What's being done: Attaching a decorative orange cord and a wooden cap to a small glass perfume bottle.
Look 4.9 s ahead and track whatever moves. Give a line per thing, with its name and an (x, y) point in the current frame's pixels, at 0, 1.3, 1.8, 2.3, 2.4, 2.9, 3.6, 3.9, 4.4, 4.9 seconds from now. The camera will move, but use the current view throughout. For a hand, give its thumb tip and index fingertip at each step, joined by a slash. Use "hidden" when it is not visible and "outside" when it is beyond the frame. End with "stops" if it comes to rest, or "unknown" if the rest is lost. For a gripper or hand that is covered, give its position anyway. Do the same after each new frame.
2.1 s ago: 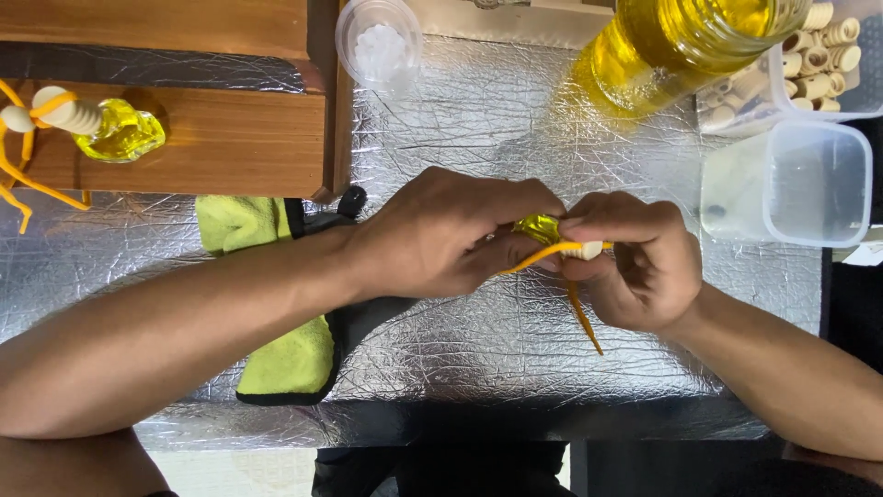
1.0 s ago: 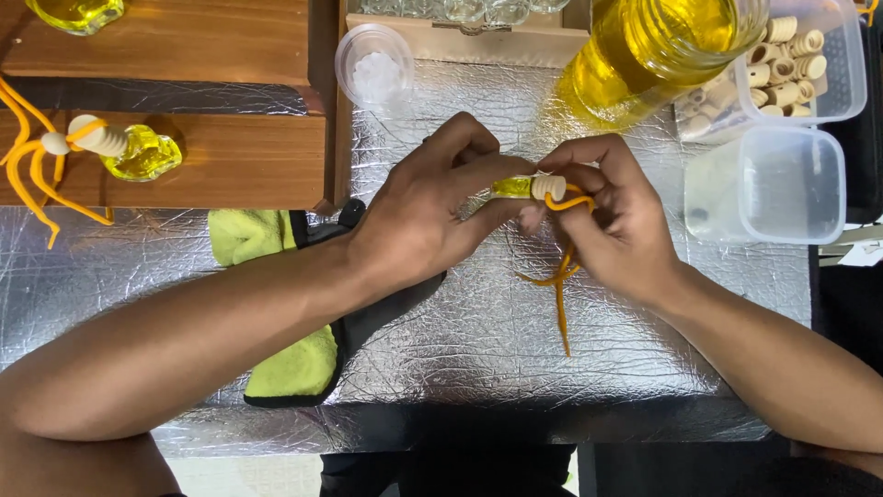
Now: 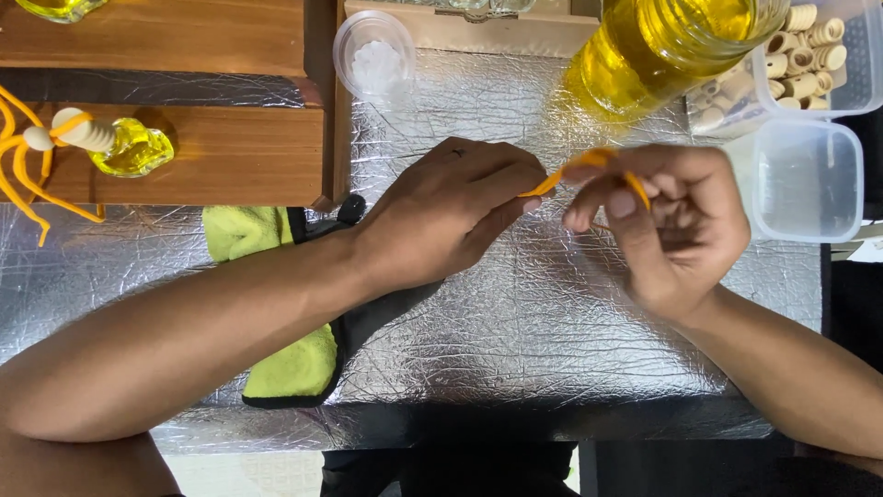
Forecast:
wooden cap with orange cord: (573, 168) (555, 145) (524, 197) (545, 217) (545, 214) (532, 220) (546, 205) (547, 203) (553, 198) (556, 209)
left hand: (527, 199)/(542, 189) (489, 168)/(501, 156) (480, 192)/(483, 162) (533, 231)/(521, 233) (527, 226)/(512, 241) (527, 249)/(519, 253) (537, 216)/(556, 206) (544, 222)/(541, 216) (542, 211)/(539, 202) (547, 235)/(529, 225)
right hand: (620, 188)/(624, 175) (626, 174)/(626, 114) (574, 210)/(572, 190) (543, 245)/(542, 218) (547, 240)/(547, 218) (542, 233)/(545, 216) (533, 248)/(542, 225) (526, 251)/(539, 228) (546, 226)/(556, 213) (562, 231)/(573, 215)

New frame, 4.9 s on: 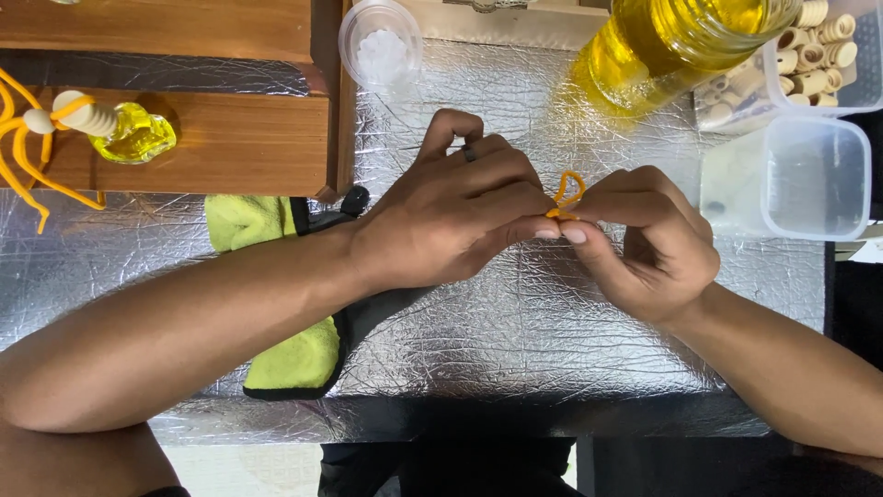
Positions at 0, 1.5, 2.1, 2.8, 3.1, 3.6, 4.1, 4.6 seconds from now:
wooden cap with orange cord: (564, 202) (553, 224) (556, 220) (554, 218) (552, 217) (555, 207) (553, 213) (554, 224)
left hand: (556, 227)/(537, 217) (559, 244)/(529, 242) (542, 230)/(529, 243) (553, 236)/(528, 236) (552, 238)/(529, 234) (549, 229)/(537, 227) (541, 210)/(531, 237) (560, 252)/(531, 239)
right hand: (569, 224)/(581, 208) (564, 238)/(571, 220) (558, 262)/(590, 211) (569, 235)/(571, 222) (557, 228)/(581, 215) (550, 235)/(573, 211) (545, 262)/(565, 220) (574, 245)/(583, 229)

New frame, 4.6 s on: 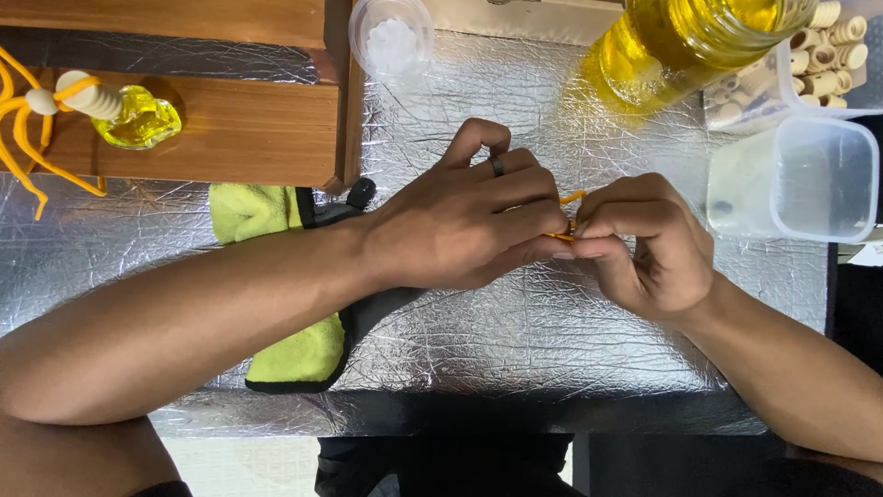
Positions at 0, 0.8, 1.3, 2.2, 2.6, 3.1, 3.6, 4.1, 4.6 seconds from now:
left hand: (572, 249)/(542, 235) (567, 241)/(538, 237) (559, 240)/(541, 238) (556, 245)/(545, 241) (564, 239)/(545, 233) (556, 242)/(540, 239) (567, 227)/(553, 218) (568, 226)/(564, 233) (569, 231)/(564, 235)
right hand: (585, 242)/(594, 226) (581, 241)/(577, 226) (597, 227)/(593, 222) (594, 237)/(592, 219) (597, 242)/(587, 215) (592, 231)/(591, 219) (597, 221)/(600, 215) (593, 237)/(607, 190) (556, 235)/(580, 188)

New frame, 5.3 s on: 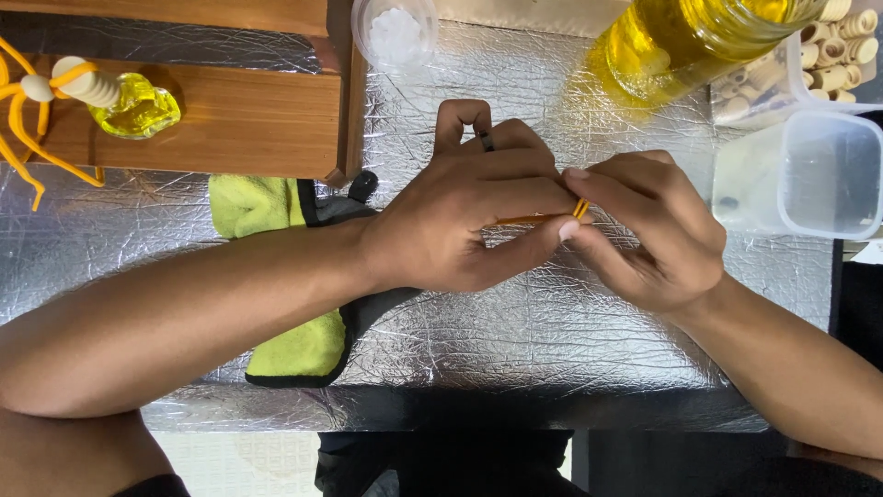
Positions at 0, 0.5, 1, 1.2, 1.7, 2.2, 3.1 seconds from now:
left hand: (572, 222)/(564, 227) (566, 213)/(562, 222) (568, 216)/(572, 210) (568, 219)/(570, 219) (566, 217)/(569, 217) (569, 214)/(568, 214) (569, 217)/(564, 222)
right hand: (564, 224)/(583, 177) (558, 216)/(580, 177) (588, 212)/(587, 187) (587, 217)/(599, 194) (581, 218)/(600, 204) (585, 215)/(602, 204) (590, 232)/(585, 222)

